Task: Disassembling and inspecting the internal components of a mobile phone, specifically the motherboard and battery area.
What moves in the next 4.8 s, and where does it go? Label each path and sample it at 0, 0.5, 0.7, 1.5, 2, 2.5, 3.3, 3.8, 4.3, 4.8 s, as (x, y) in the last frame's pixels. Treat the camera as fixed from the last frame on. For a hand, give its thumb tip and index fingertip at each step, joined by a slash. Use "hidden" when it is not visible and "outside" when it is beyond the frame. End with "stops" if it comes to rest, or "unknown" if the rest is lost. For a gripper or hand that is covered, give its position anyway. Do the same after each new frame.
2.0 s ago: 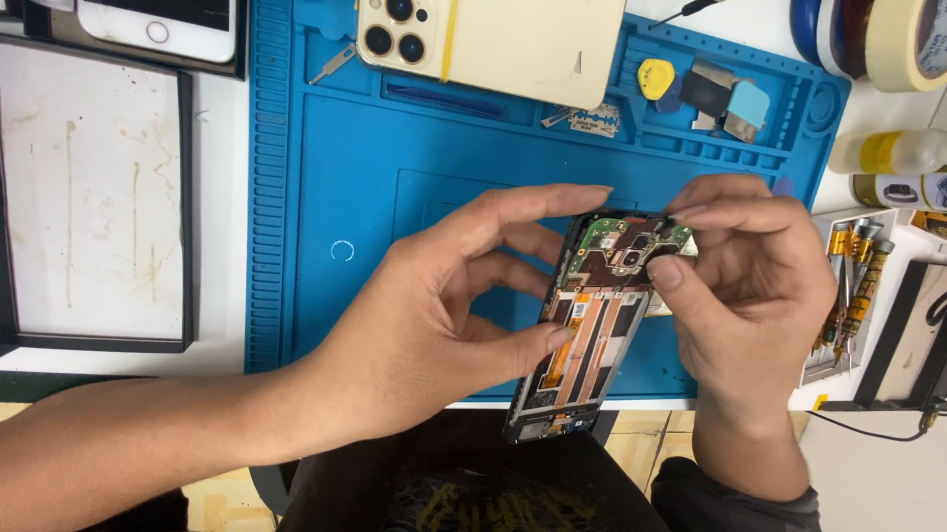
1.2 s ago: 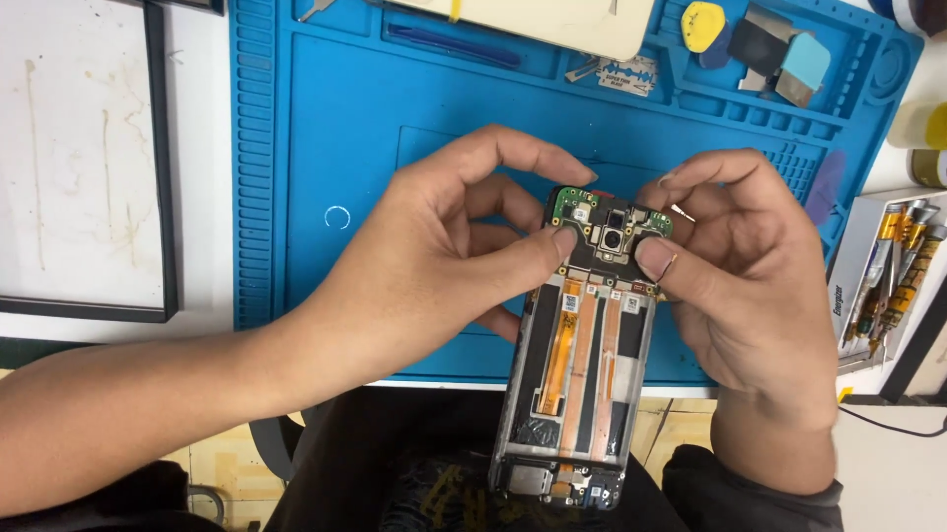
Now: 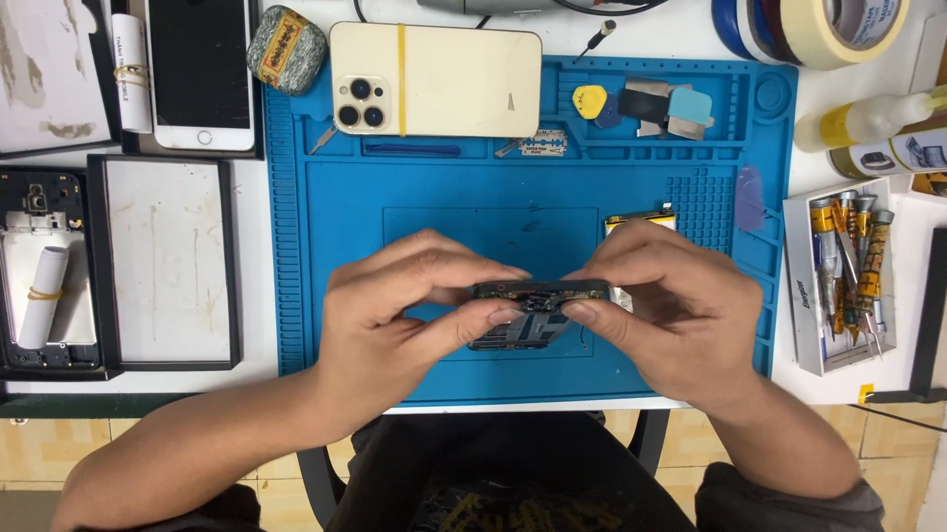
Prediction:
opened phone with exposed circuit board: (530, 313) (518, 328) (524, 333) (520, 333) (521, 340) (493, 348) (486, 354) (478, 359) (481, 355) (486, 354)
left hand: (508, 319)/(512, 273) (500, 283)/(508, 249) (515, 300)/(518, 237) (513, 308)/(492, 265) (529, 325)/(534, 281) (519, 313)/(513, 299) (513, 311)/(497, 316) (508, 302)/(487, 315) (506, 304)/(488, 314) (510, 313)/(497, 315)
right hand: (569, 312)/(579, 280) (571, 281)/(568, 262) (569, 266)/(567, 252) (567, 289)/(567, 251) (559, 297)/(551, 266) (539, 321)/(534, 278) (533, 329)/(522, 294) (545, 320)/(522, 279) (527, 330)/(524, 279) (528, 329)/(522, 291)

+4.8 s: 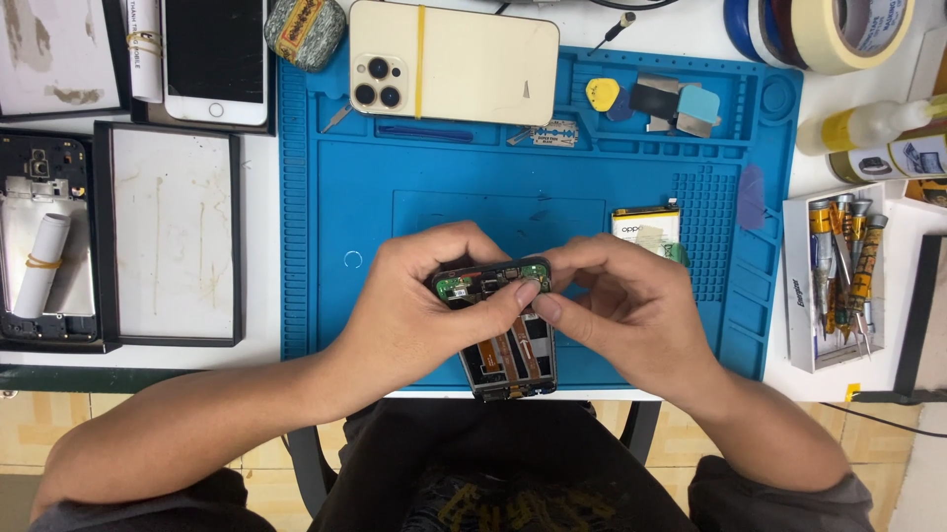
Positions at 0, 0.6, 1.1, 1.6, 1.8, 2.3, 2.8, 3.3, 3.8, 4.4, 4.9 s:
left hand: (530, 290)/(517, 292) (531, 293)/(508, 301) (528, 294)/(506, 298) (530, 302)/(514, 308) (532, 301)/(514, 311) (534, 298)/(511, 307) (535, 297)/(511, 310) (531, 299)/(517, 311) (544, 309)/(518, 317) (541, 317)/(514, 315) (550, 319)/(522, 312)
right hand: (544, 309)/(539, 271) (545, 312)/(539, 280) (547, 304)/(536, 278) (552, 310)/(542, 285) (551, 309)/(538, 287) (551, 306)/(541, 281) (552, 308)/(541, 283) (552, 310)/(540, 288) (552, 317)/(547, 299) (551, 323)/(548, 302) (551, 327)/(556, 306)

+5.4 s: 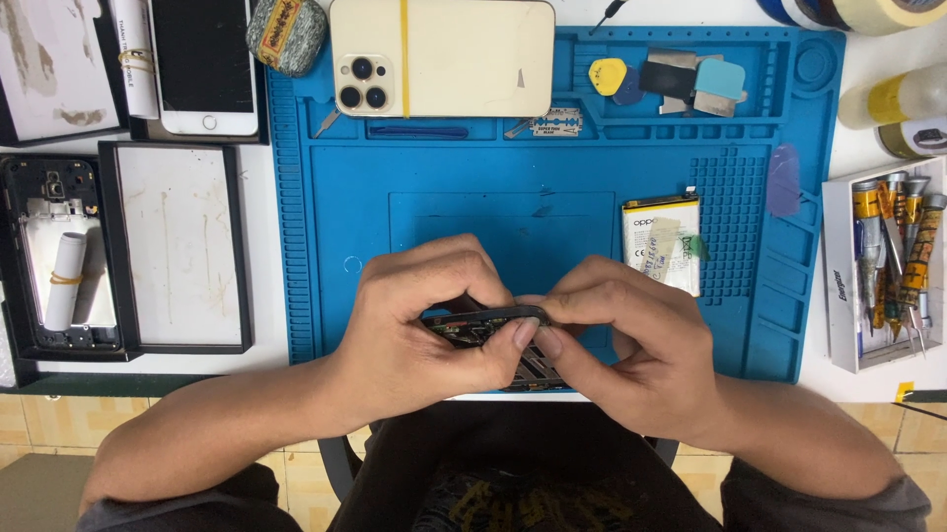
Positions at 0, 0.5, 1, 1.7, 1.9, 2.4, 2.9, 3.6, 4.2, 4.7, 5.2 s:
opened phone with exposed circuit board: (511, 346) (509, 345) (505, 346) (496, 348) (521, 352) (557, 349) (558, 346) (541, 346) stops
left hand: (536, 330)/(508, 326) (531, 323)/(503, 326) (529, 327)/(500, 325) (511, 330)/(493, 285) (528, 333)/(518, 313) (542, 321)/(555, 296) (539, 310)/(554, 291) (539, 306)/(554, 277) (554, 317)/(566, 284) (552, 311)/(567, 279) (555, 308)/(564, 284)
right hand: (542, 338)/(544, 317) (540, 337)/(541, 313) (544, 336)/(544, 315) (547, 333)/(544, 304) (554, 334)/(547, 301) (571, 326)/(559, 297) (571, 318)/(555, 288) (563, 326)/(556, 301) (567, 334)/(559, 307) (566, 333)/(560, 305) (562, 328)/(559, 304)

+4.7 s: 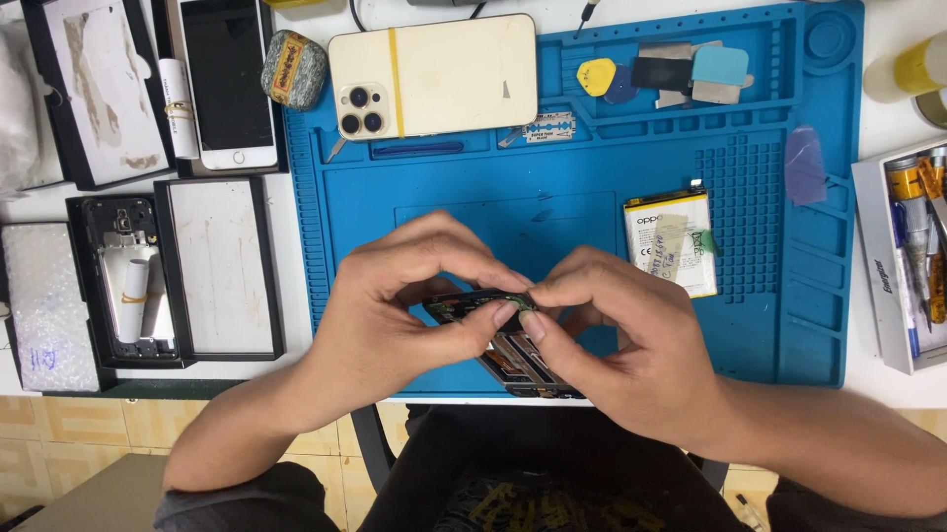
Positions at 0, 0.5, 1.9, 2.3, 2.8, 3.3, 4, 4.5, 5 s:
opened phone with exposed circuit board: (511, 347) (508, 348) (504, 342) (501, 333) (495, 337) (472, 365) (427, 365) (419, 360) (414, 360)
metal tweezers with orange end: outside outside outside outside outside outside (669, 353) (670, 372) (667, 364)
left hand: (511, 310)/(521, 278) (513, 306)/(519, 283) (514, 298)/(519, 261) (488, 285)/(484, 249) (479, 280)/(474, 242) (481, 316)/(483, 275) (458, 346)/(453, 310) (455, 343)/(446, 312) (451, 342)/(442, 313)
right hand: (536, 331)/(529, 304) (533, 327)/(529, 303) (535, 307)/(532, 277) (651, 313)/(634, 257) outside outside (585, 382)/(583, 345) (560, 386)/(569, 346) (545, 371)/(559, 337)

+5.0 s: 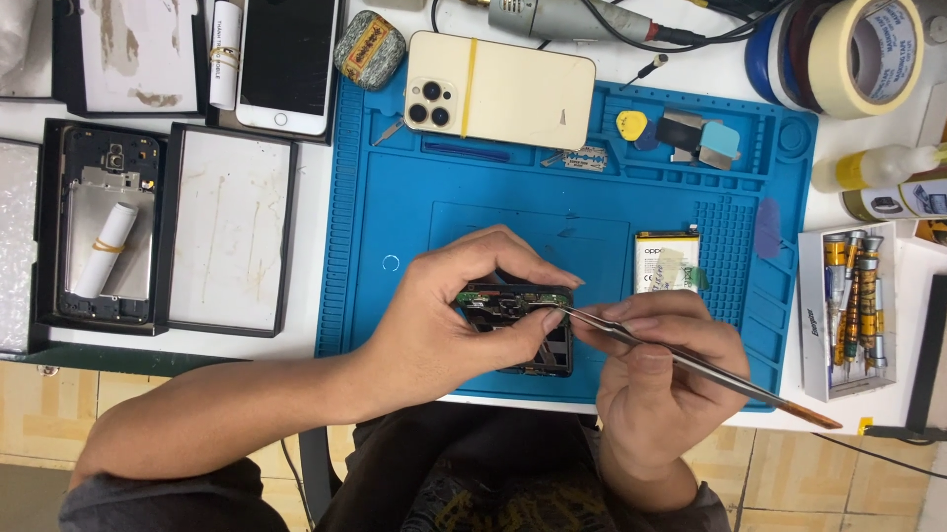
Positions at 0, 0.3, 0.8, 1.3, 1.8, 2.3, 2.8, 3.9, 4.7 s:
metal tweezers with orange end: (695, 364) (691, 349) (688, 350) (691, 352) (690, 353) (691, 355) (692, 356) (697, 360) (655, 341)
right hand: (647, 345)/(640, 323) (654, 328)/(638, 316) (660, 331)/(640, 320) (662, 332)/(642, 319) (664, 334)/(642, 320) (664, 336)/(645, 320) (661, 340)/(646, 323) (685, 341)/(653, 328) (586, 310)/(582, 291)

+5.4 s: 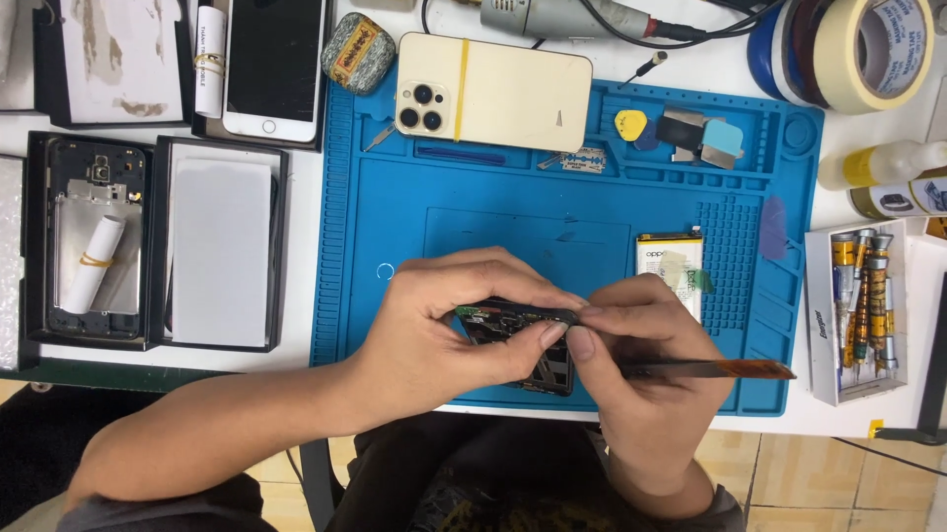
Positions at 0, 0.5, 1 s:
opened phone with exposed circuit board: (524, 344) (522, 345) (548, 386)
metal tweezers with orange end: (695, 368) (692, 374) (702, 327)
left hand: (560, 334)/(570, 300) (559, 337)/(569, 307) (578, 344)/(595, 294)
right hand: (575, 329)/(588, 318) (574, 330)/(585, 322) (642, 321)/(637, 297)

